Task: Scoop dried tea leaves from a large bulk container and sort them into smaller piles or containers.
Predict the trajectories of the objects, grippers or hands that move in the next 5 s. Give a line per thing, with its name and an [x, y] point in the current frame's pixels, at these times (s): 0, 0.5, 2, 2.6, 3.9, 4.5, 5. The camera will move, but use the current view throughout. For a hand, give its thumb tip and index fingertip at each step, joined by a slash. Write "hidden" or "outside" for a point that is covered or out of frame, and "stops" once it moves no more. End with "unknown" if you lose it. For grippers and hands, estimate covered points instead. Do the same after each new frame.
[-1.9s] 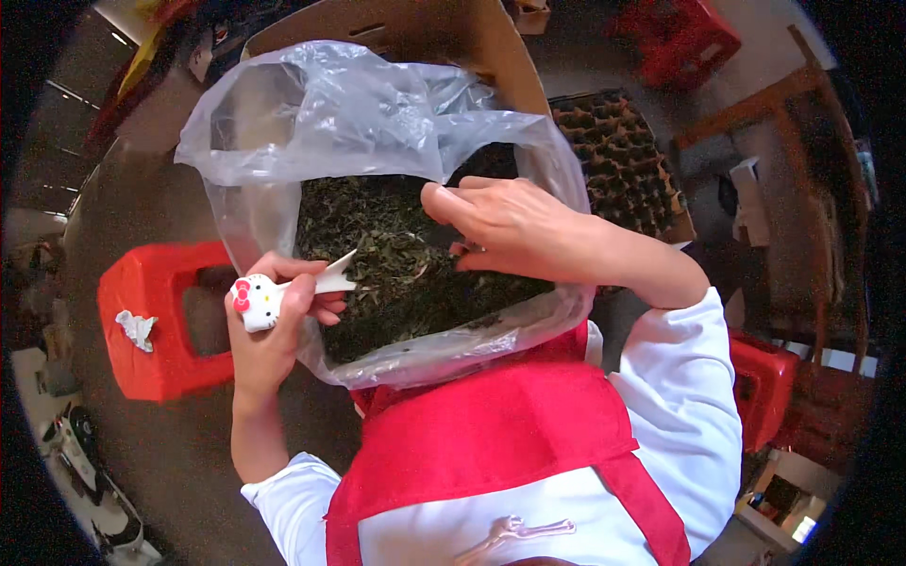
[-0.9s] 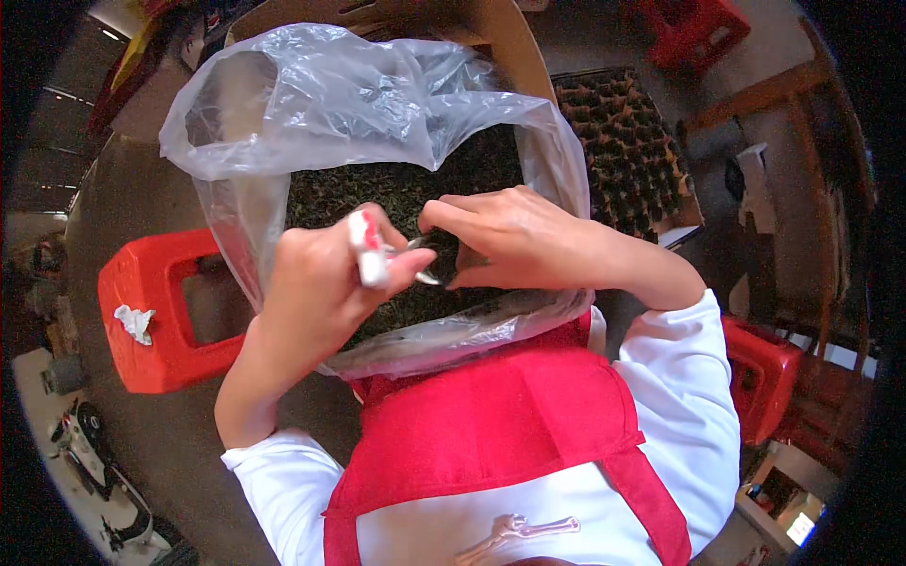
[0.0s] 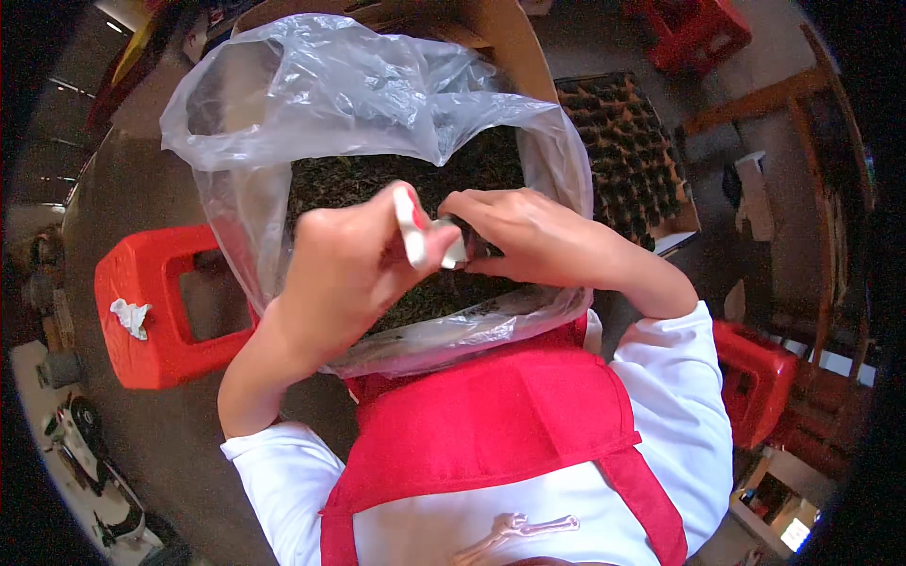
white Hello Kitty ceramic spoon: [432, 243] [347, 254] [361, 241] [462, 238] [363, 240] [342, 246] [350, 247]
small brown paper pouch: [476, 249] [453, 252] [658, 244] hidden hidden hidden hidden
small brown paper pouch: hidden hidden hidden hidden [565, 52] [494, 199] [489, 195]
left hand: [445, 238]/[405, 234] [338, 239]/[322, 251] [348, 225]/[342, 234] [474, 240]/[466, 236] [351, 227]/[364, 234] [328, 230]/[342, 235] [332, 230]/[346, 235]
right hand: [475, 267]/[455, 222] [472, 270]/[446, 223] [655, 251]/[669, 223] [501, 48]/[489, 35] [560, 11]/outside [517, 203]/[502, 188] [507, 207]/[508, 185]

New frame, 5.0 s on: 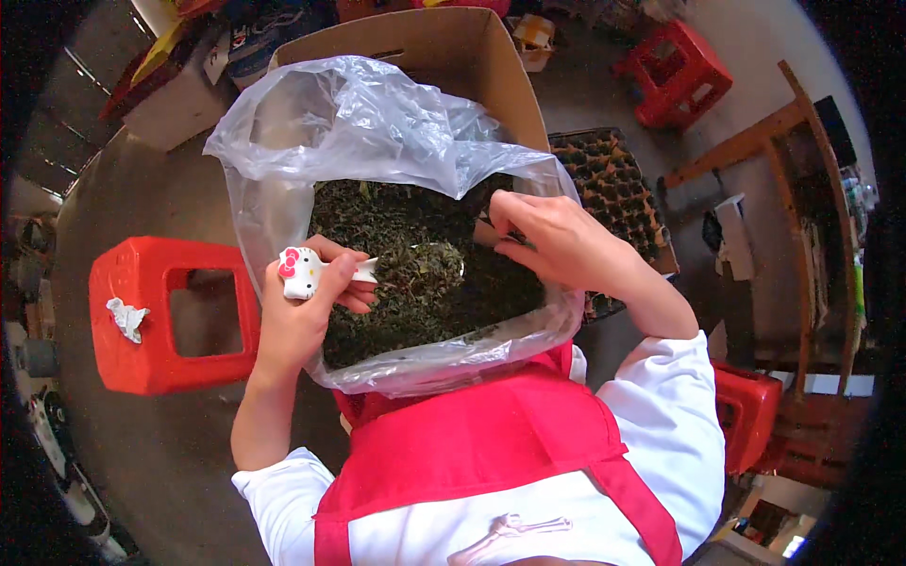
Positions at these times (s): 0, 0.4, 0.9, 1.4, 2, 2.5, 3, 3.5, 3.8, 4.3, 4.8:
white Hello Kitty ceramic spoon: [362, 270] [365, 275] [354, 267] [346, 266] [376, 260] [393, 267] [415, 256] [365, 255] [348, 270] [357, 248] [348, 255]
small brown paper pouch: [490, 233] [490, 240] [474, 252] [461, 249] [458, 270] [447, 274] [446, 268] [455, 265] [461, 265] [465, 262] [453, 252]
left hand: [348, 251]/[358, 260] [353, 260]/[363, 266] [338, 252]/[351, 259] [328, 246]/[340, 253] [371, 241]/[377, 250] [414, 254]/[392, 256] [427, 252]/[402, 254] [345, 239]/[350, 244] [332, 260]/[333, 260] [344, 244]/[346, 237] [334, 248]/[334, 244]
right hand: [505, 245]/[508, 224] [511, 257]/[495, 235] [488, 261]/[474, 247] [471, 269]/[463, 245] [462, 290]/[459, 257] [460, 290]/[463, 255] [458, 291]/[459, 256] [462, 283]/[464, 249] [468, 283]/[477, 263] [475, 278]/[454, 239] [475, 275]/[467, 254]

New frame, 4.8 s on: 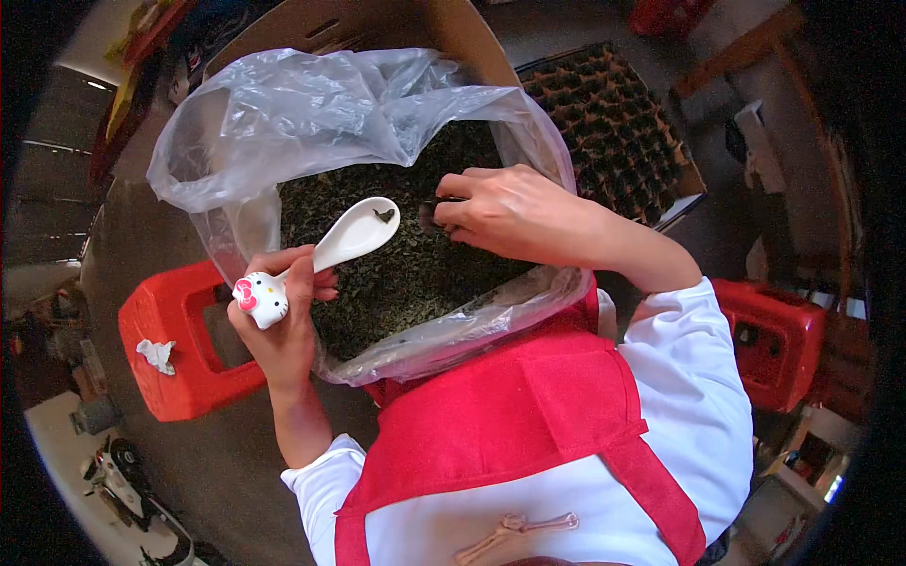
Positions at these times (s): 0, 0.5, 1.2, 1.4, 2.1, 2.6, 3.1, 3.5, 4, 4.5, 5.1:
white Hello Kitty ceramic spoon: [320, 256] [320, 260] [330, 267] [332, 270] [338, 273] [351, 256] [454, 231] [431, 239] [393, 256] [318, 254] hidden
small brown paper pouch: [435, 218] [436, 222] [418, 230] [501, 219] [684, 186] [673, 183] hidden hidden hidden hidden hidden
small brown paper pouch: hidden hidden hidden hidden hidden hidden hidden hidden [333, 37] [453, 212] [442, 244]
left hand: [301, 256]/[305, 248] [303, 261]/[307, 251] [325, 272]/[319, 262] [327, 272]/[320, 263] [323, 278]/[319, 269] [340, 259]/[339, 247] [457, 239]/[457, 235] [425, 228]/[434, 238] [373, 243]/[389, 247] [295, 247]/[314, 247] unknown
right hand: [464, 238]/[451, 217] [461, 232]/[428, 204] [445, 257]/[434, 210] [512, 245]/[522, 171] [686, 190]/[694, 169] [667, 198]/[676, 167] [507, 35]/[481, 10] [335, 50]/[305, 47] [320, 36]/[305, 35] [475, 180]/[459, 173] [460, 246]/[428, 233]

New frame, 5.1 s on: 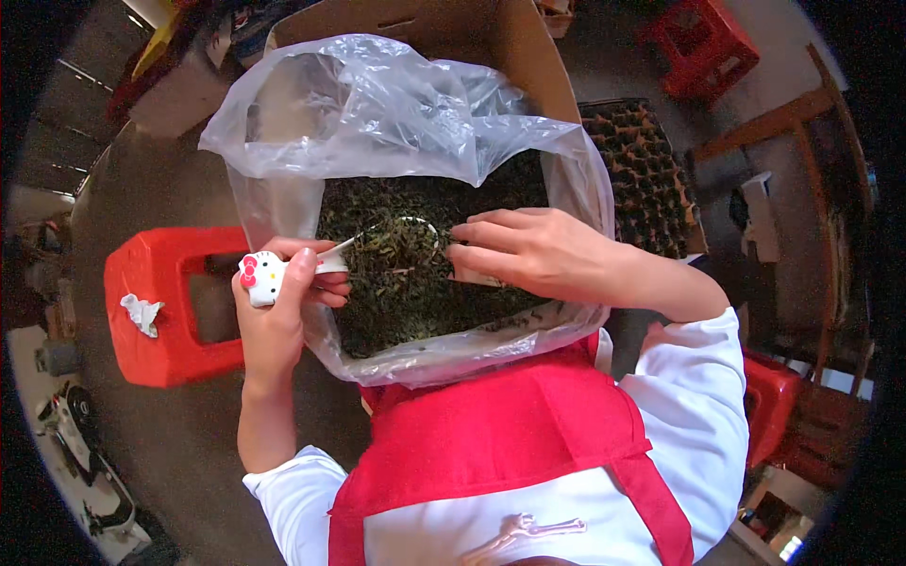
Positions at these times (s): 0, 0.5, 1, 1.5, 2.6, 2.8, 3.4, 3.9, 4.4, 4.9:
white Hello Kitty ceramic spoon: hidden hidden [363, 265] [423, 261] [481, 253] [450, 241] [414, 263] [359, 244] [354, 251] [345, 255]
small brown paper pouch: [477, 269] [479, 266] [475, 266] [486, 268] [505, 272] [507, 264] [503, 258] [539, 236] [750, 192] [701, 219]
right hand: [493, 274]/[466, 255] [488, 288]/[490, 262] [490, 290]/[487, 266] [499, 285]/[498, 261] [516, 286]/[512, 261] [517, 283]/[517, 258] [519, 278]/[505, 234] [521, 259]/[511, 200] [756, 202]/[764, 179] [705, 223]/[712, 204]

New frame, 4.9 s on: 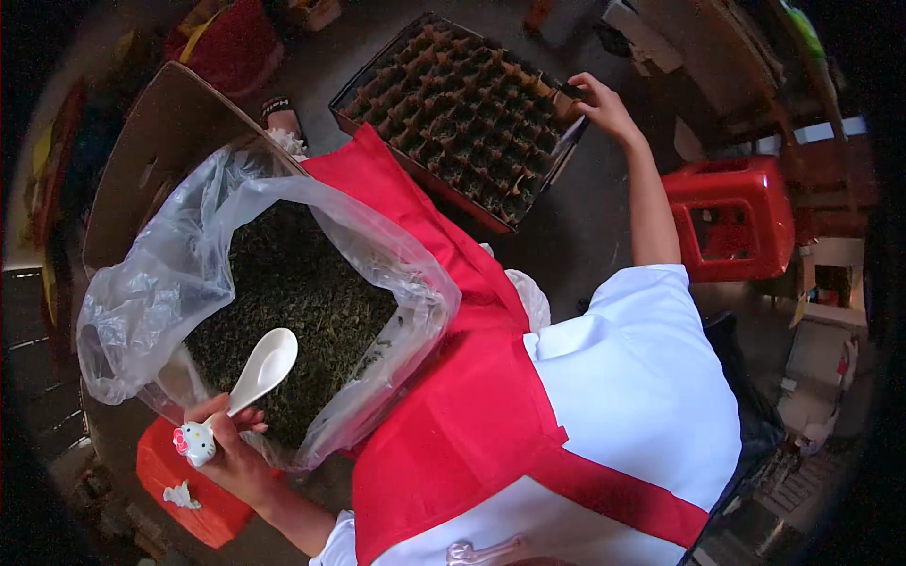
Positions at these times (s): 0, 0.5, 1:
white Hello Kitty ceramic spoon: [238, 396] [244, 394] [330, 300]
left hand: [211, 409]/[216, 399] [220, 406]/[222, 397] [330, 312]/[322, 299]
right hand: [576, 103]/[571, 80] [564, 108]/[562, 73] [259, 79]/[223, 70]

